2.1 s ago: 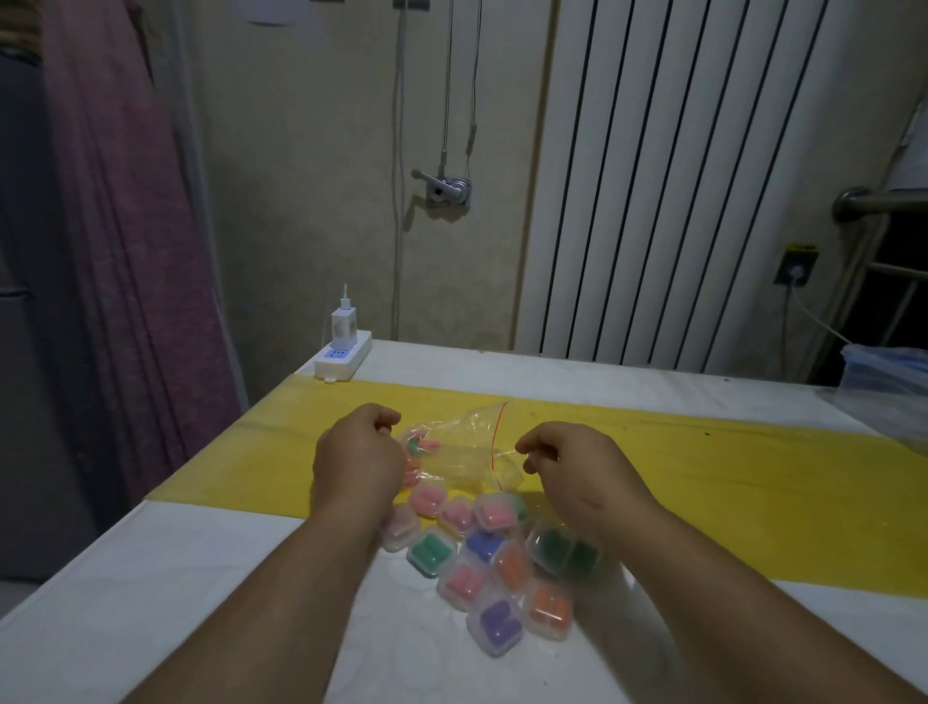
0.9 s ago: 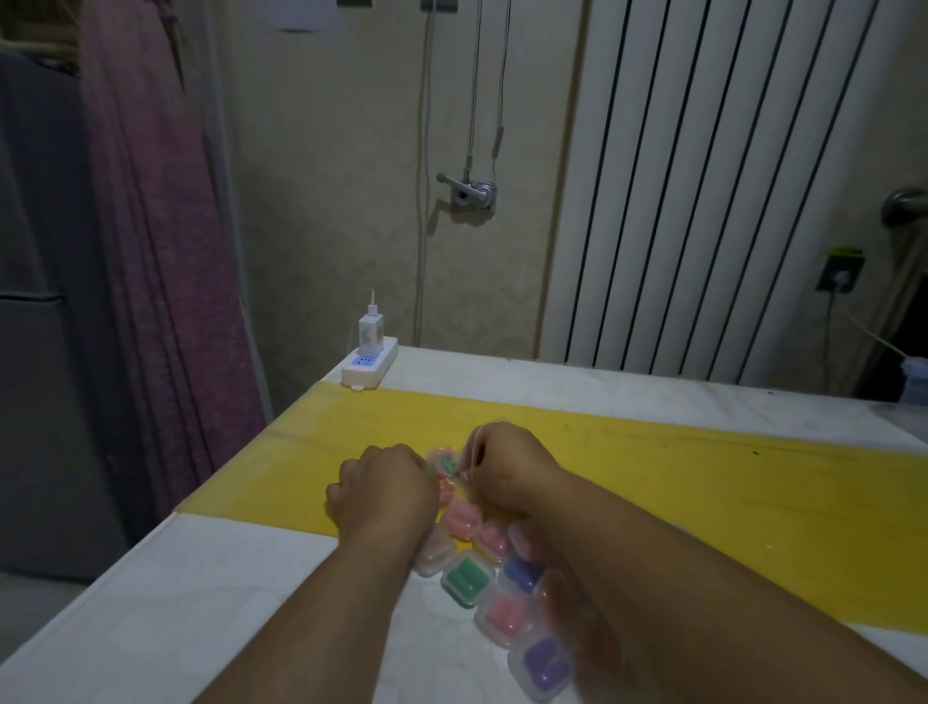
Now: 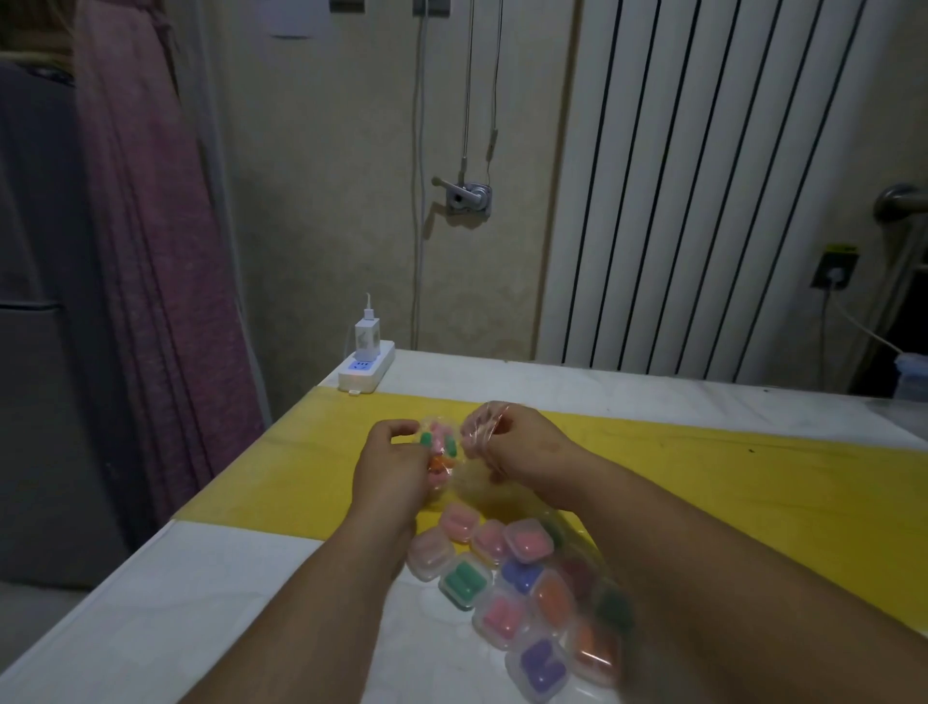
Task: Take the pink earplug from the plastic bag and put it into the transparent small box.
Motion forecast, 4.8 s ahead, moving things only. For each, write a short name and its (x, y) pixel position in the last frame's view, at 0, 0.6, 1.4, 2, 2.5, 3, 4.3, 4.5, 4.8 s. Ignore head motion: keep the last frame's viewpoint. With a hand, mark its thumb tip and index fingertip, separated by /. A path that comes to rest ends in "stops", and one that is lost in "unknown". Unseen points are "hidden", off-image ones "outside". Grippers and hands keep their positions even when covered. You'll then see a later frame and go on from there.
clear plastic zip bag: (457, 447) (459, 448) (454, 453) (458, 456) (461, 464) (462, 464) (465, 486) stops
left hand: (428, 457)/(425, 421) (440, 452)/(447, 440) (442, 464)/(445, 450) (433, 455)/(433, 445) (423, 466)/(431, 455) (414, 479)/(431, 462) (576, 508)/(576, 496) (577, 503)/(574, 484) (589, 509)/(585, 496)
right hand: (476, 448)/(460, 446) (480, 451)/(459, 451) (452, 461)/(450, 454) (487, 460)/(464, 449) (489, 481)/(482, 474) (486, 468)/(484, 479) (610, 499)/(610, 487) (606, 478)/(619, 478) (595, 478)/(603, 484)

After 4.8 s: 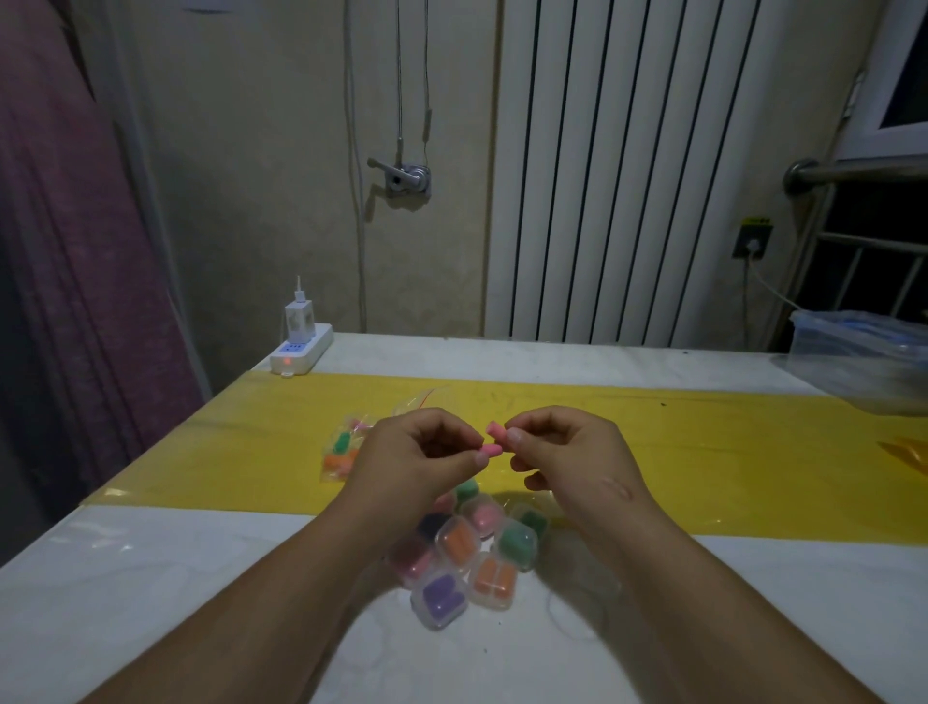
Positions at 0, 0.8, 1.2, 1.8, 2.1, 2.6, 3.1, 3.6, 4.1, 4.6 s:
pink foam earplug: (490, 451) (515, 438) (543, 439) (539, 436) (497, 458) (485, 468) (481, 474) (490, 467) stops
pink foam earplug: (497, 433) (520, 425) (548, 427) (544, 422) (497, 445) (483, 457) (484, 462) (489, 453) stops
small transparent box: hidden (600, 568) (600, 568) (573, 547) (464, 419) (471, 428) (474, 434) (457, 425) (472, 436) (470, 445)
left hand: (488, 454)/(484, 443) (496, 457)/(491, 455) (586, 553)/(613, 531) (599, 566)/(601, 520) (479, 430)/(487, 401) (479, 436)/(478, 413) (484, 427)/(480, 420) (469, 435)/(453, 413) (488, 444)/(470, 429) (435, 435)/(475, 413)
right hand: (493, 425)/(502, 431) (515, 428)/(526, 429) (542, 426)/(553, 429) (542, 424)/(554, 418) (508, 456)/(497, 451) (480, 439)/(477, 455) (482, 434)/(472, 462) (501, 438)/(484, 446) (482, 440)/(472, 459) (493, 440)/(481, 450)

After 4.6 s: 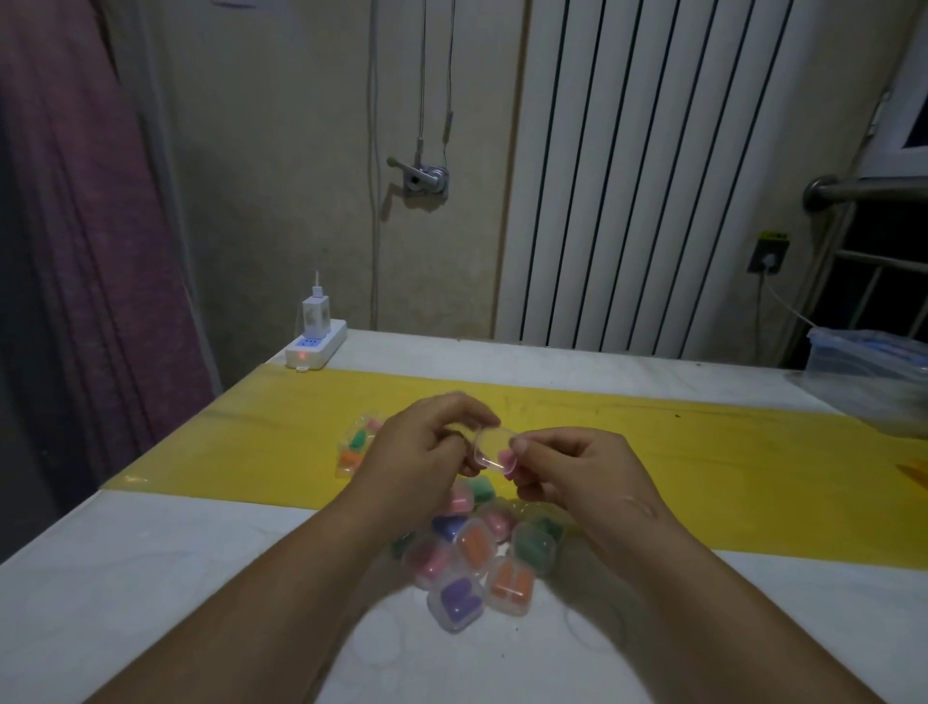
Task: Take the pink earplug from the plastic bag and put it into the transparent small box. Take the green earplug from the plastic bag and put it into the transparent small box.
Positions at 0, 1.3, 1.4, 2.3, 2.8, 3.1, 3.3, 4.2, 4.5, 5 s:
clear plastic zip bag: (361, 441) (361, 441) (361, 441) (361, 441) (361, 441) (361, 441) (361, 441) (361, 441) (361, 441) (400, 432)
pink foam earplug: (509, 469) (496, 452) (495, 455) (499, 454) (506, 442) (503, 440) (526, 436) (573, 577) stops
pink foam earplug: (508, 456) (498, 433) (496, 436) (500, 439) (507, 429) (503, 427) (527, 423) (572, 565) stops
small transparent box: (490, 449) (468, 445) (467, 445) (471, 440) (505, 434) (503, 433) (527, 430) (572, 571) stops
left hand: (455, 436)/(497, 416) (506, 464)/(500, 425) (506, 465)/(500, 426) (506, 461)/(495, 414) (510, 442)/(503, 413) (492, 431)/(488, 411) (426, 369)/(450, 389) (376, 408)/(403, 386) (356, 429)/(389, 395) (324, 434)/(358, 424)
right hand: (513, 444)/(501, 454) (503, 439)/(509, 436) (502, 439)/(507, 439) (499, 432)/(520, 415) (540, 403)/(512, 421) (506, 417)/(497, 428) (529, 415)/(524, 420) (565, 549)/(563, 548) (513, 471)/(509, 467) (493, 428)/(459, 431)

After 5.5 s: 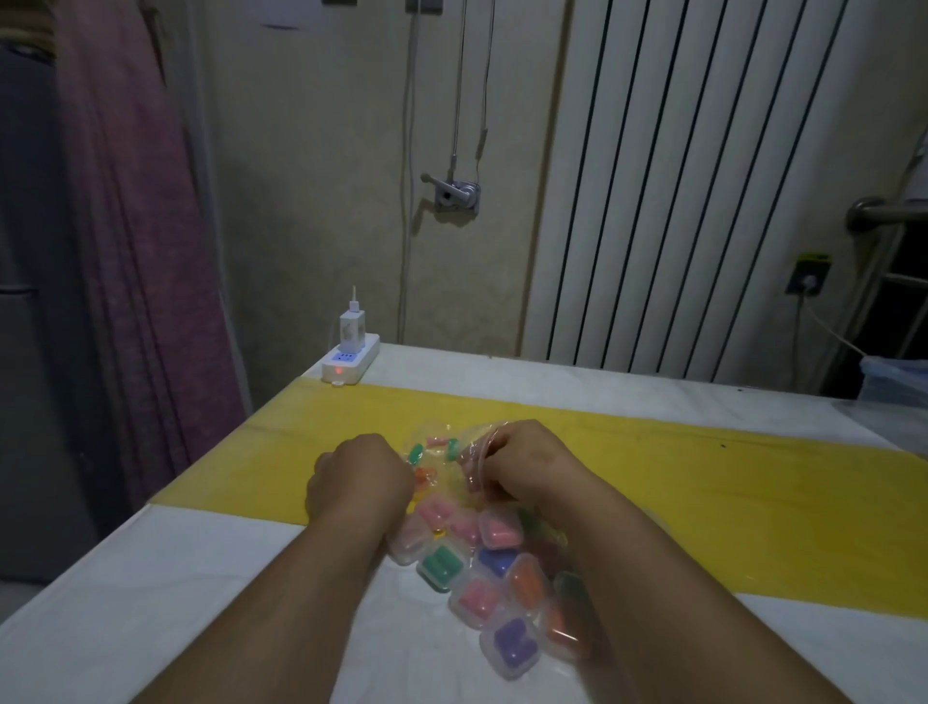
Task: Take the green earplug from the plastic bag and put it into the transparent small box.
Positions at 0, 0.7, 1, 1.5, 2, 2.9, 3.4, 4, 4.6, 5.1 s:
clear plastic zip bag: (442, 460) (461, 409) (467, 408) (462, 412) (462, 411) (463, 423) (460, 429) (461, 425) (453, 423) (448, 451)
green foam earplug: hidden (454, 386) (455, 400) (450, 408) (450, 409) hidden hidden (454, 423) (450, 426) (512, 443)
left hand: (398, 464)/(393, 467) (427, 421)/(438, 413) (441, 420)/(446, 417) (427, 430)/(431, 409) (440, 429)/(436, 414) (453, 431)/(451, 406) (440, 426)/(443, 429) (446, 436)/(453, 421) (422, 419)/(432, 412) (404, 431)/(395, 426)
right hand: (490, 485)/(465, 486) (473, 407)/(466, 399) (486, 384)/(465, 398) (474, 392)/(454, 406) (468, 406)/(451, 407) (476, 438)/(455, 423) (449, 430)/(442, 431) (456, 438)/(439, 432) (459, 449)/(459, 443) (496, 420)/(498, 431)

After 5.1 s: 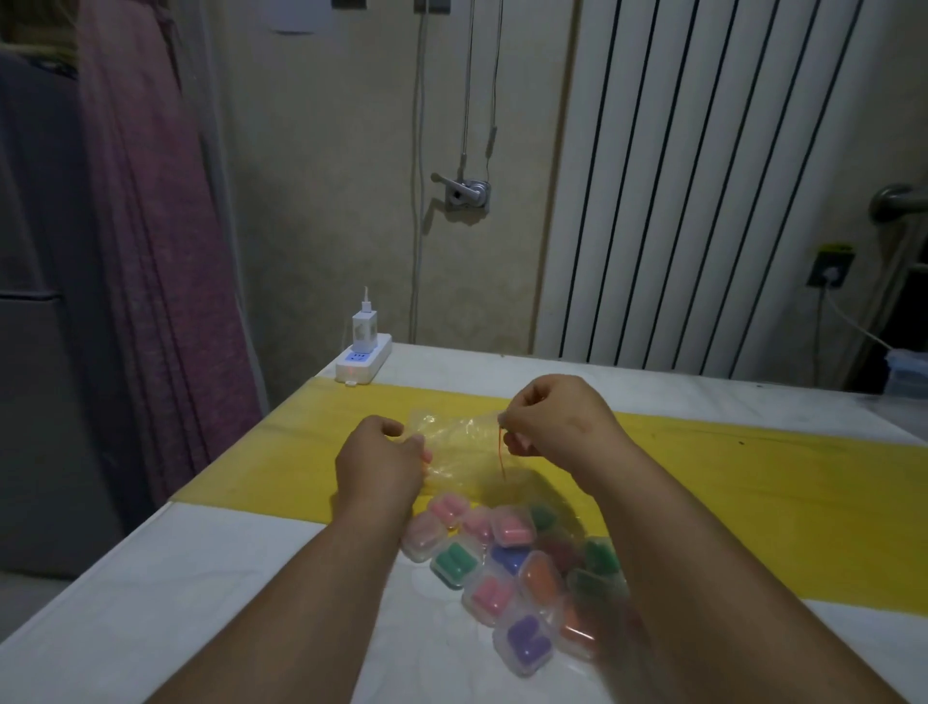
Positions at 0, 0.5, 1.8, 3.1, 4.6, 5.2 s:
clear plastic zip bag: (458, 449) (418, 459) stops
green foam earplug: hidden (584, 467) (579, 476) (656, 469) (566, 509) (575, 505)
green foam earplug: (522, 440) (592, 460) (585, 461) (661, 457) hidden (572, 491)
small transparent box: hidden hidden hidden (704, 591) (544, 469) (544, 469)
left hand: (415, 429)/(406, 424) (500, 422)/(506, 418) (561, 473)/(570, 467) (724, 592)/(701, 557) (558, 483)/(559, 422) (522, 470)/(550, 441)
right hand: (506, 418)/(509, 428) (596, 464)/(597, 453) (591, 465)/(590, 464) (665, 470)/(669, 460) (561, 477)/(554, 489) (574, 473)/(566, 482)

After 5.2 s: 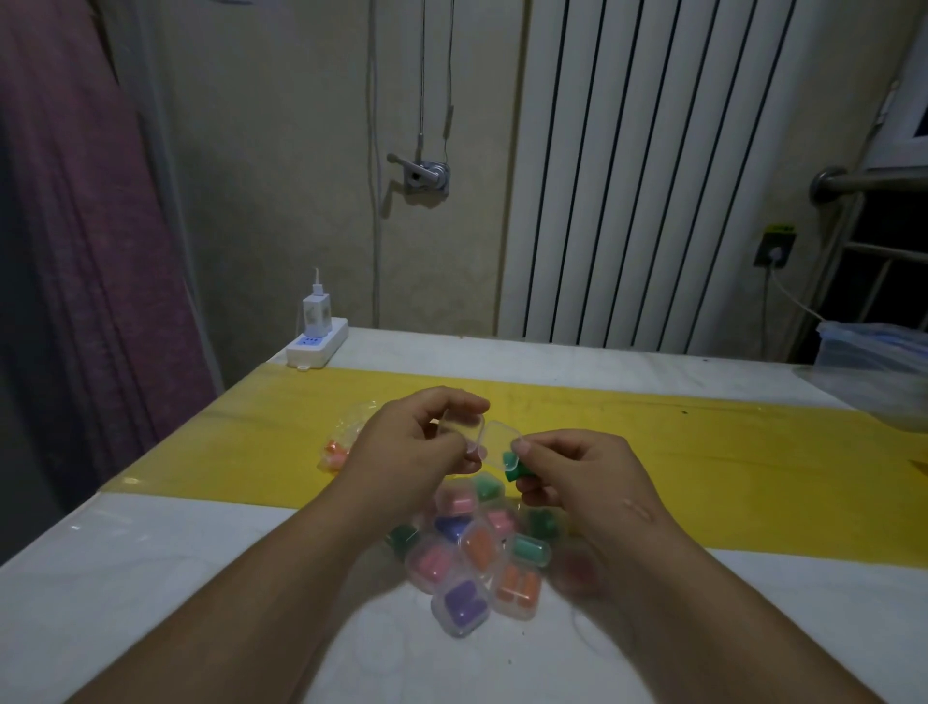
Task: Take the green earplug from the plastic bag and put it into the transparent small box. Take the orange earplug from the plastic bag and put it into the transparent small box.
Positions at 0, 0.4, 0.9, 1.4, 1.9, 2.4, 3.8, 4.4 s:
green foam earplug: (515, 473) (518, 461) (508, 440) (493, 449) (499, 458) (513, 442) (504, 521) hidden
green foam earplug: (512, 460) (516, 448) (512, 420) (490, 434) (498, 441) (514, 425) (499, 508) hidden
small transparent box: (484, 440) (482, 443) (473, 443) (461, 439) (469, 447) (497, 431) (502, 513) hidden
left hand: (462, 442)/(489, 412) (484, 461)/(494, 415) (489, 458)/(496, 413) (495, 461)/(497, 415) (494, 472)/(501, 422) (480, 433)/(498, 410) (425, 411)/(444, 401) (355, 421)/(366, 388)
right hand: (514, 442)/(505, 452) (521, 436)/(510, 438) (516, 427)/(520, 419) (502, 434)/(495, 426) (504, 435)/(526, 422) (519, 425)/(520, 426) (503, 486)/(511, 497) (421, 419)/(447, 423)

